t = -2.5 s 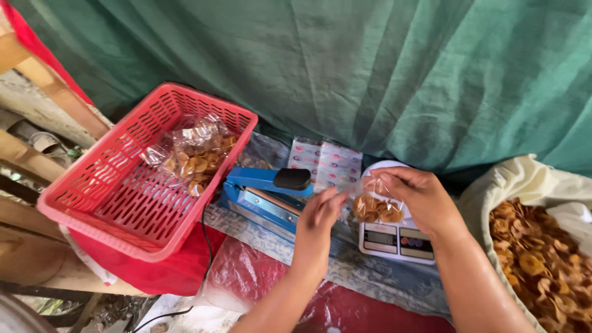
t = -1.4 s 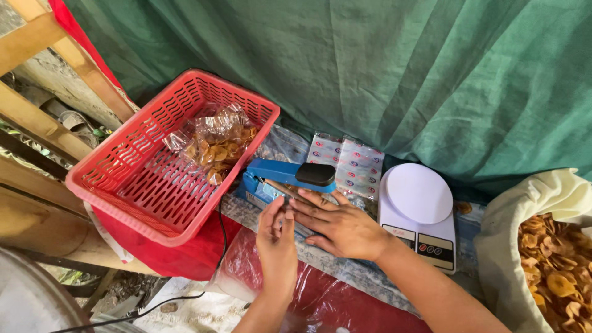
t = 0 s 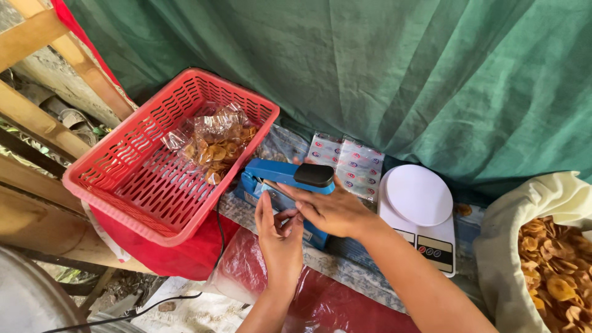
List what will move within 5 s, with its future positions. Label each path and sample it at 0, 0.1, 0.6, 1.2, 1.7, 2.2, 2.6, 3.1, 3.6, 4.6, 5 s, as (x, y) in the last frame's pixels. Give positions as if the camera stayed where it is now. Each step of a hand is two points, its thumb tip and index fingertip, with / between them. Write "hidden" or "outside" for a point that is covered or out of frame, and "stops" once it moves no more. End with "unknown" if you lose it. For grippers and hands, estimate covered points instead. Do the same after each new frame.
blue heat sealer arm: (289, 174) (289, 174) (289, 174) (289, 186) (287, 187) (286, 187) (287, 187) (288, 182) (287, 182) (286, 185) (285, 186)
left hand: (301, 216)/(267, 192) (302, 217)/(268, 191) (303, 219)/(267, 190) (302, 219)/(269, 189) (302, 215)/(285, 195) (302, 215)/(284, 197) (303, 216)/(284, 198) (304, 210)/(284, 192) (304, 215)/(281, 192) (281, 209)/(279, 209) (298, 207)/(300, 216)
right hand: (302, 203)/(280, 181) (305, 208)/(284, 184) (354, 181)/(341, 152) (326, 217)/(321, 196) (327, 218)/(319, 197) (326, 217)/(320, 197) (326, 218)/(320, 197) (324, 202)/(317, 181) (321, 209)/(314, 186) (323, 217)/(317, 199) (325, 217)/(319, 201)

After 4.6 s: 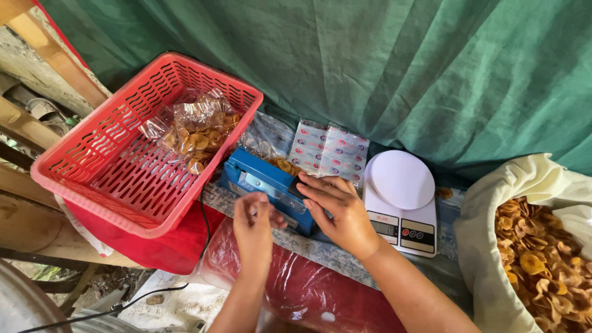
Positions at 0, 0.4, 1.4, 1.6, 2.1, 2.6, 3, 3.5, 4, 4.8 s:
clear packet of banana chips: (285, 166) (283, 166) (286, 168) (285, 167) (343, 200) (411, 193) (417, 198) (408, 208) (237, 71) (213, 112)
left hand: (265, 198)/(263, 197) (282, 195)/(285, 204) (290, 198)/(292, 206) (290, 196)/(293, 203) (329, 188)/(333, 199) (412, 175)/(393, 144) (413, 194)/(415, 181) (418, 190)/(418, 185) (227, 43)/(220, 37) (335, 192)/(337, 184)
right hand: (306, 204)/(300, 186) (308, 204)/(302, 188) (311, 206)/(304, 187) (310, 201)/(304, 183) (350, 208)/(353, 165) (412, 197)/(403, 181) (416, 197)/(404, 183) (411, 205)/(397, 191) (392, 194)/(388, 187) (365, 186)/(361, 180)

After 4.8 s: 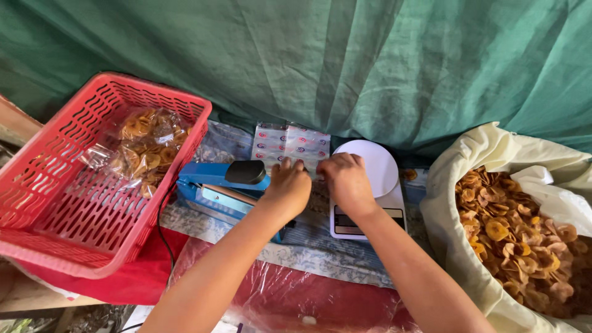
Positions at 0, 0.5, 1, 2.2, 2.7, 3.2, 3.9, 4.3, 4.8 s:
small clear plastic bag: hidden hidden hidden (401, 144) (403, 162) (413, 154) (447, 181) (436, 180) (432, 177)
banana chip: hidden hidden hidden hidden hidden hidden hidden (508, 220) (432, 160)
left hand: (300, 186)/(301, 178) (301, 181)/(303, 176) (314, 167)/(316, 154) (379, 144)/(375, 152) (390, 147)/(379, 168) (409, 167)/(390, 167) (432, 176)/(445, 168) (423, 176)/(435, 162) (418, 176)/(432, 158)
right hand: (326, 175)/(321, 170) (326, 174)/(320, 167) (321, 181)/(317, 170) (434, 151)/(430, 146) (401, 164)/(411, 158) (425, 157)/(428, 147) (501, 211)/(498, 196) (510, 219)/(514, 214) (440, 169)/(448, 162)

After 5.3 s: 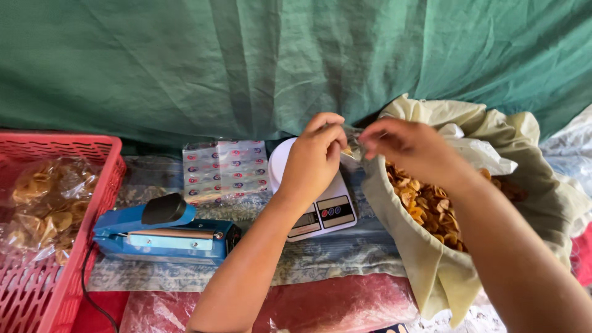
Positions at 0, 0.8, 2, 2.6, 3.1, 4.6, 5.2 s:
small clear plastic bag: (352, 146) (349, 161) (351, 142) (355, 155) (349, 151) (359, 172) (357, 159)
banana chip: hidden hidden hidden hidden hidden (366, 141) (357, 131)
left hand: (332, 144)/(340, 141) (335, 144)/(338, 136) (332, 145)/(341, 122) (338, 157)/(346, 134) (334, 153)/(341, 128) (357, 153)/(356, 145) (353, 144)/(353, 136)
right hand: (371, 146)/(366, 138) (391, 147)/(390, 142) (417, 162)/(418, 152) (416, 139)/(408, 133) (439, 129)/(433, 119) (379, 146)/(370, 134) (364, 132)/(353, 122)

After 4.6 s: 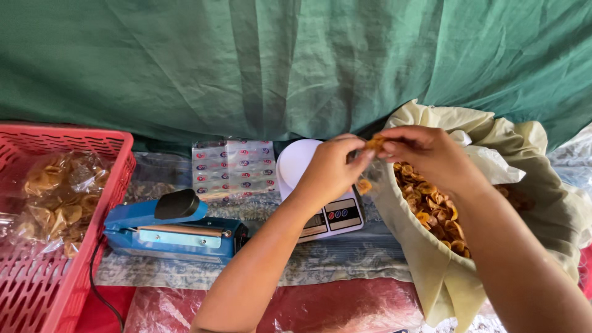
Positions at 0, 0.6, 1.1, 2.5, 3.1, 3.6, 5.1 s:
small clear plastic bag: (367, 174) (366, 160) (376, 167) (377, 163) (376, 176) (418, 194) (426, 174)
banana chip: (375, 143) (367, 133) (380, 142) (382, 136) (390, 148) hidden (433, 155)
left hand: (366, 154)/(365, 147) (362, 145)/(363, 137) (376, 157)/(376, 148) (377, 146)/(379, 147) (386, 156)/(383, 163) (424, 178)/(421, 184) (429, 174)/(429, 163)
right hand: (388, 148)/(379, 136) (374, 134)/(362, 124) (392, 141)/(380, 131) (390, 153)/(392, 125) (396, 166)/(394, 136) (437, 182)/(433, 159) (437, 167)/(427, 145)

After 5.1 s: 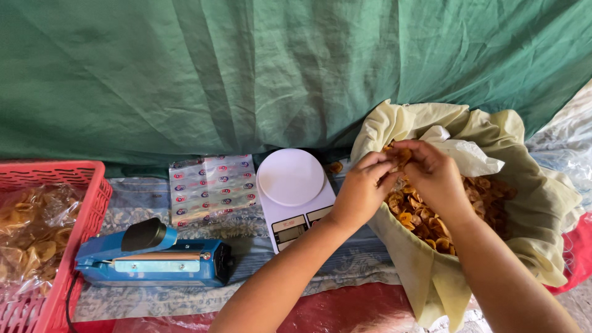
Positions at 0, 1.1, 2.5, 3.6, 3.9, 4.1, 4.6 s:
small clear plastic bag: (394, 176) (394, 177) (390, 174) (390, 182) (391, 184) (392, 184) (411, 184)
banana chip: (401, 155) (404, 156) (405, 152) (401, 160) (411, 162) (427, 153) hidden
left hand: (397, 175)/(395, 165) (397, 161)/(397, 153) (394, 154)/(396, 146) (395, 159)/(395, 165) (397, 161)/(396, 168) (395, 160)/(396, 167) (420, 165)/(419, 163)
right hand: (405, 167)/(394, 146) (420, 156)/(411, 147) (428, 154)/(409, 145) (414, 166)/(413, 145) (420, 167)/(416, 149) (437, 161)/(435, 146) (428, 162)/(424, 150)

